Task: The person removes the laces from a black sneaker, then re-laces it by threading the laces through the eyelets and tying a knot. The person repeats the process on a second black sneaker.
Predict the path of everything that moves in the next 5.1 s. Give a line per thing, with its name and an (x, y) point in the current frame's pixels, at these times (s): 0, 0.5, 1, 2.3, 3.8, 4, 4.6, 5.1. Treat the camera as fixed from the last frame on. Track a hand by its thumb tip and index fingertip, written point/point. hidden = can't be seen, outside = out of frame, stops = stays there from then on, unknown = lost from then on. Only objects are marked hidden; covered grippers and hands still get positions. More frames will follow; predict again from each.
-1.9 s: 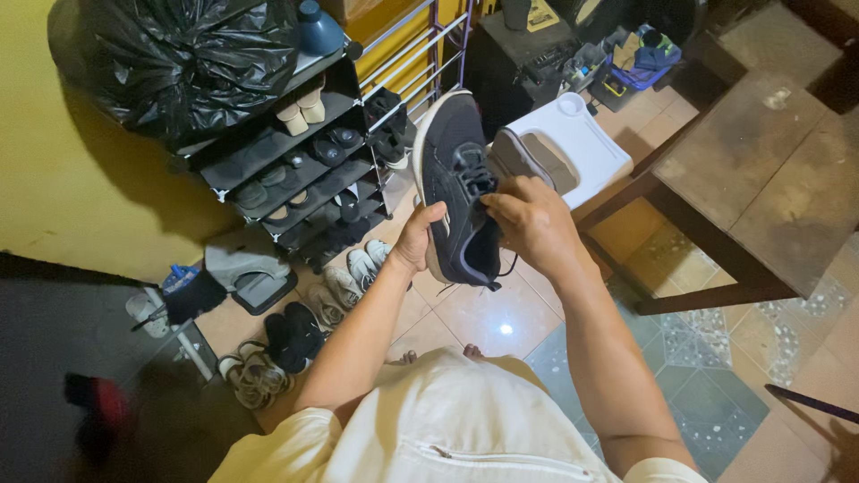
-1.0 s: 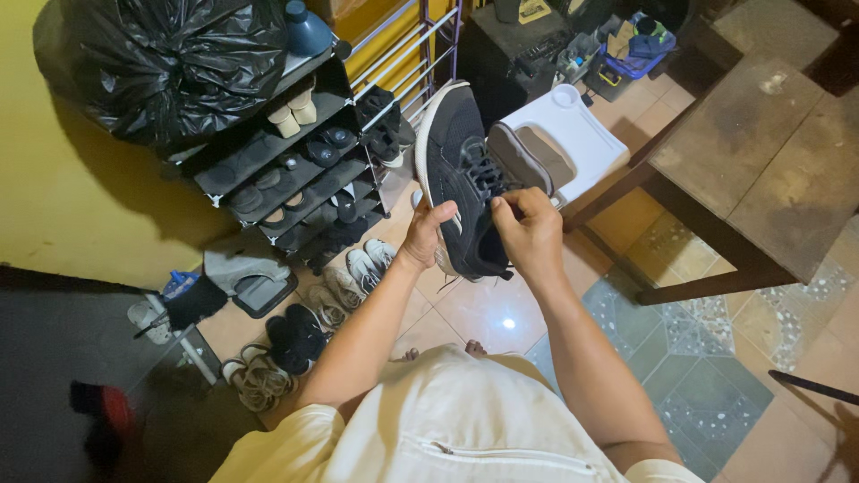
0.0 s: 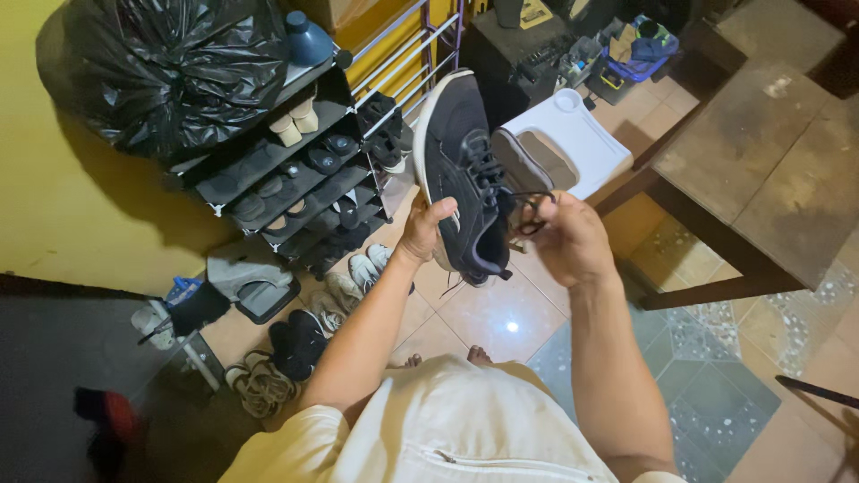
black sneaker with white sole: (460, 180) (464, 184) (444, 198) (485, 216) (501, 209) (499, 210) (489, 203) (488, 202)
black shoelace: (502, 190) (490, 180) (488, 210) (509, 214) (532, 209) (528, 208) (522, 210) (512, 198)
left hand: (448, 202)/(455, 179) (456, 207)/(458, 186) (432, 216)/(441, 199) (459, 227)/(490, 226) (473, 214)/(497, 218) (472, 215)/(498, 215) (463, 210)/(491, 206) (464, 215)/(484, 206)
right hand: (543, 205)/(540, 206) (494, 224)/(496, 204) (604, 195)/(605, 202) (529, 232)/(526, 234) (573, 217)/(577, 209) (559, 247)/(559, 223) (578, 222)/(581, 212) (507, 253)/(502, 237)

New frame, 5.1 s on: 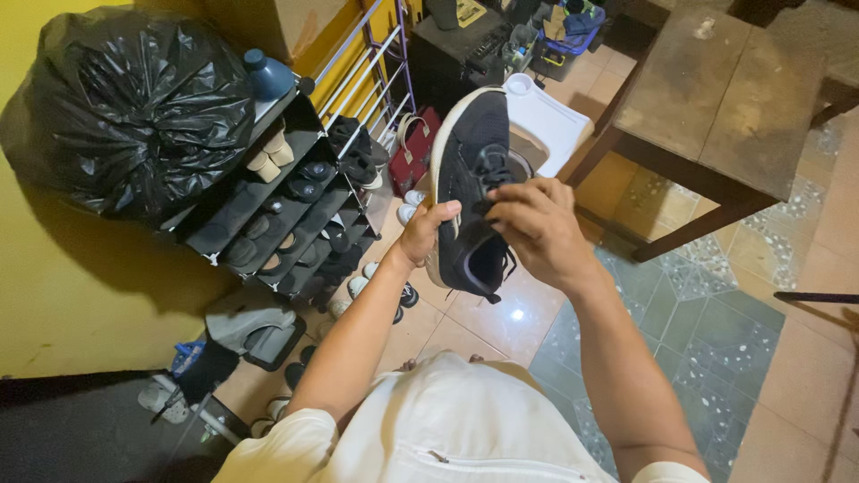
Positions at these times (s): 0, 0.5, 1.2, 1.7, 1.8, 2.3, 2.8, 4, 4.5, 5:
black sneaker with white sole: (472, 190) (476, 203) (452, 190) (462, 180) (456, 175) (479, 196) (469, 191) (458, 176) (471, 179) (486, 179)
black shoelace: (495, 177) (506, 201) (474, 185) (485, 172) (484, 172) (507, 197) (502, 196) (486, 173) (494, 176) (512, 186)
left hand: (453, 208)/(469, 195) (459, 215)/(473, 205) (433, 205)/(456, 196) (440, 201)/(466, 186) (435, 200)/(465, 187) (451, 218)/(477, 208) (448, 210)/(469, 193) (439, 209)/(457, 190) (457, 215)/(461, 186) (477, 212)/(458, 154)
right hand: (503, 230)/(495, 216) (540, 206)/(534, 201) (564, 291)/(564, 291) (517, 192)/(511, 188) (556, 178)/(546, 181) (539, 213)/(541, 213) (568, 211)/(553, 226) (510, 207)/(510, 195) (501, 201)/(507, 202) (526, 197)/(524, 199)

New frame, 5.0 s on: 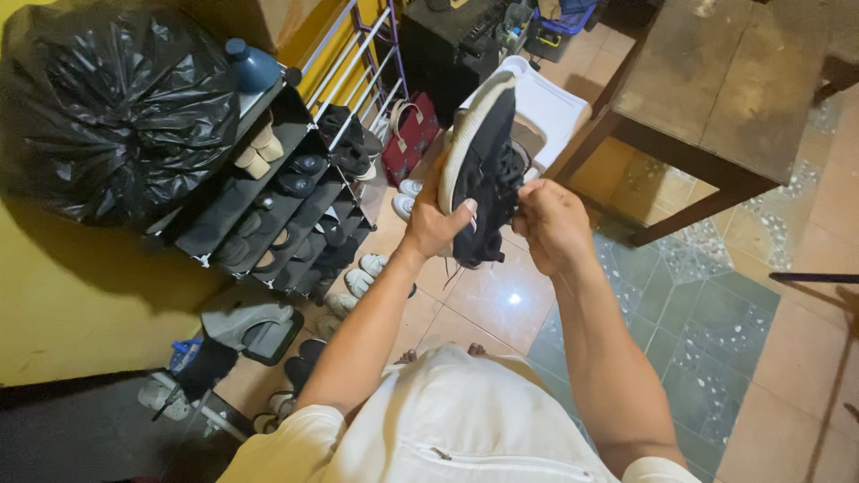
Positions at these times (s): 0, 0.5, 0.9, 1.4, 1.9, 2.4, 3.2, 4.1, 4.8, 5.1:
black sneaker with white sole: (482, 170) (479, 173) (470, 173) (462, 172) (472, 178) (451, 167) (465, 175) (468, 180) (453, 175) (461, 180)
black shoelace: (509, 177) (508, 182) (495, 178) (490, 176) (499, 186) (480, 174) (488, 177) (500, 185) (478, 176) (486, 182)
left hand: (474, 204)/(453, 145) (478, 205)/(454, 153) (471, 209)/(459, 166) (465, 207)/(461, 169) (474, 215)/(466, 176) (455, 203)/(454, 178) (458, 213)/(473, 181) (463, 215)/(460, 171) (447, 211)/(456, 193) (453, 214)/(464, 195)
right hand: (523, 188)/(521, 190) (531, 184)/(530, 188) (535, 191)/(535, 196) (509, 231)/(511, 227) (515, 211)/(515, 209) (485, 235)/(484, 231) (509, 201)/(511, 183) (532, 189)/(535, 200) (515, 202)/(510, 182) (514, 200)/(511, 193)

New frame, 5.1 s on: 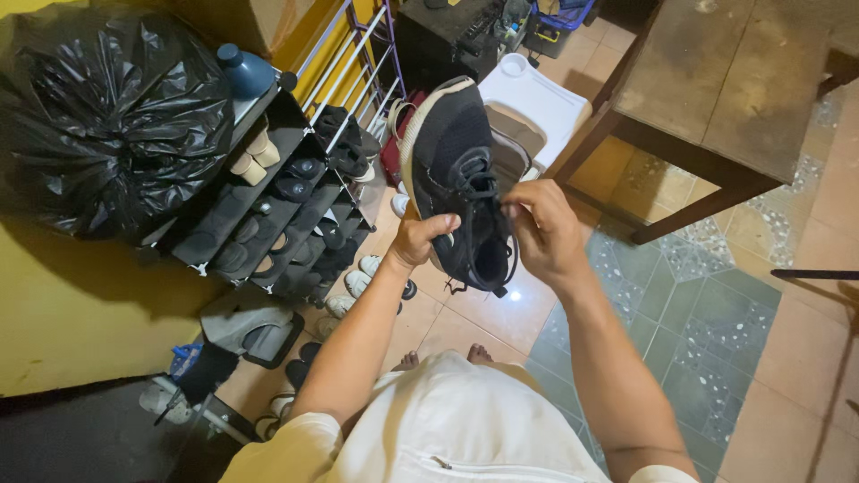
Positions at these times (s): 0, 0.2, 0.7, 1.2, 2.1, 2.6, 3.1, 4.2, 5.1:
black sneaker with white sole: (456, 184) (449, 179) (450, 181) (442, 180) (451, 184) (444, 180) (467, 193) (486, 192) (472, 196)
black shoelace: (481, 188) (477, 191) (475, 188) (465, 186) (474, 194) (465, 189) (490, 200) (504, 203) (495, 194)
left hand: (449, 218)/(460, 199) (445, 216)/(455, 193) (447, 220)/(456, 195) (441, 215)/(449, 201) (448, 224)/(461, 217) (450, 221)/(457, 206) (458, 230)/(468, 206) (480, 227)/(478, 188) (437, 210)/(474, 187)
right hand: (510, 205)/(506, 199) (524, 237)/(518, 232) (517, 196)/(512, 199) (507, 249)/(508, 254) (528, 198)/(527, 192) (492, 236)/(483, 215) (486, 225)/(505, 216) (501, 228)/(516, 230) (500, 210)/(507, 196)

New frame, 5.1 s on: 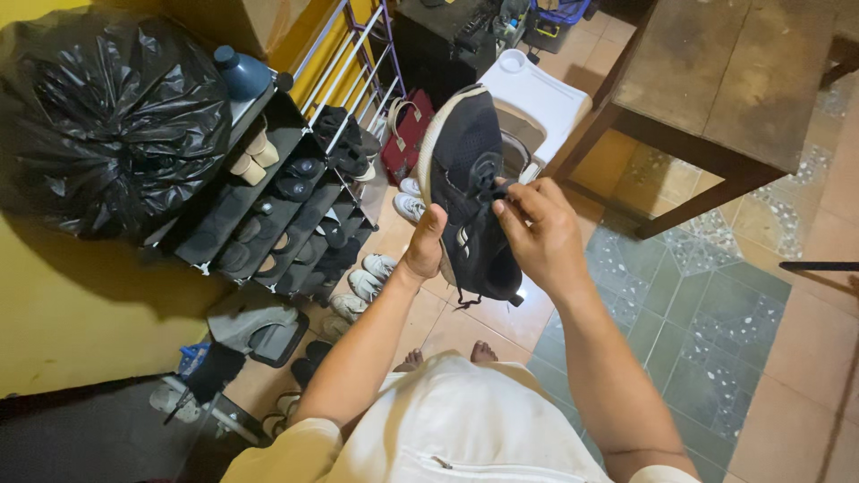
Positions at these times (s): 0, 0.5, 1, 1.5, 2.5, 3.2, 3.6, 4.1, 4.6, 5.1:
black sneaker with white sole: (468, 192) (465, 203) (466, 200) (482, 202) (486, 220) (457, 195) (463, 197) (440, 184) (463, 188) (474, 192)
black shoelace: (490, 189) (472, 192) (475, 196) (504, 200) (508, 227) (486, 192) (481, 187) (481, 182) (482, 184) (490, 192)
left hand: (432, 206)/(470, 183) (416, 196)/(478, 196) (422, 199)/(473, 189) (442, 192)/(489, 194) (453, 210)/(480, 199) (416, 188)/(458, 186) (424, 189)/(469, 193) (400, 181)/(444, 175) (423, 189)/(465, 183) (439, 199)/(468, 190)
right hand: (495, 205)/(501, 191) (499, 205)/(499, 194) (498, 207)/(503, 201) (562, 188)/(562, 194) (538, 192)/(559, 186) (596, 182)/(599, 174) (518, 207)/(518, 189) (692, 166)/(691, 169) (524, 208)/(527, 199) (495, 208)/(502, 193)

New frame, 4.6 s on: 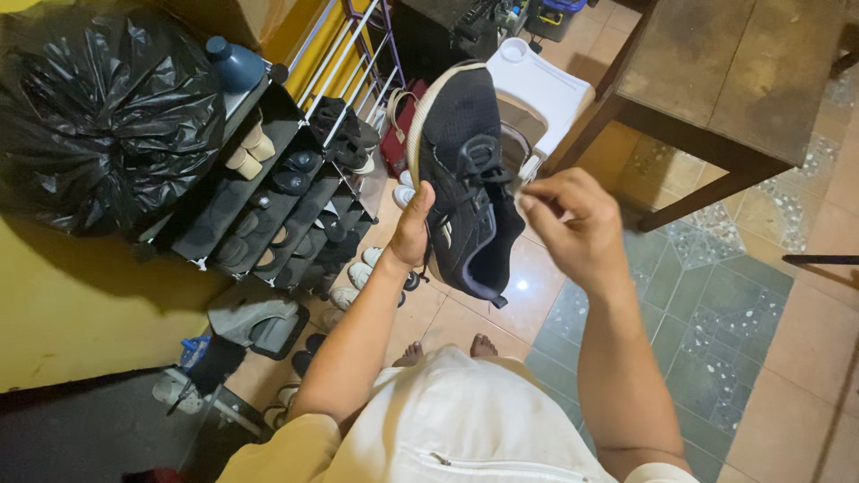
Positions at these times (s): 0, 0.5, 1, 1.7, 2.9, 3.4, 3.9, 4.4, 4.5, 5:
black sneaker with white sole: (464, 181) (476, 185) (474, 184) (460, 165) (458, 169) (456, 183) (458, 190) (462, 201) stops
black shoelace: (483, 177) (491, 185) (490, 181) (484, 175) (489, 176) (478, 186) (476, 192) (486, 203) (487, 203) (484, 189)
left hand: (423, 182)/(467, 176) (440, 193)/(469, 183) (444, 198)/(461, 181) (451, 194)/(437, 155) (440, 191)/(443, 168) (439, 192)/(447, 209) (434, 203)/(463, 191) (422, 198)/(464, 195) (424, 195)/(466, 194) (431, 199)/(472, 197)
right hand: (526, 201)/(529, 193) (496, 202)/(504, 186) (498, 196)/(508, 187) (476, 213)/(506, 194) (473, 230)/(497, 222) (499, 210)/(488, 201) (489, 213)/(482, 210) (523, 216)/(533, 214) (529, 219)/(537, 216) (497, 223)/(490, 202)

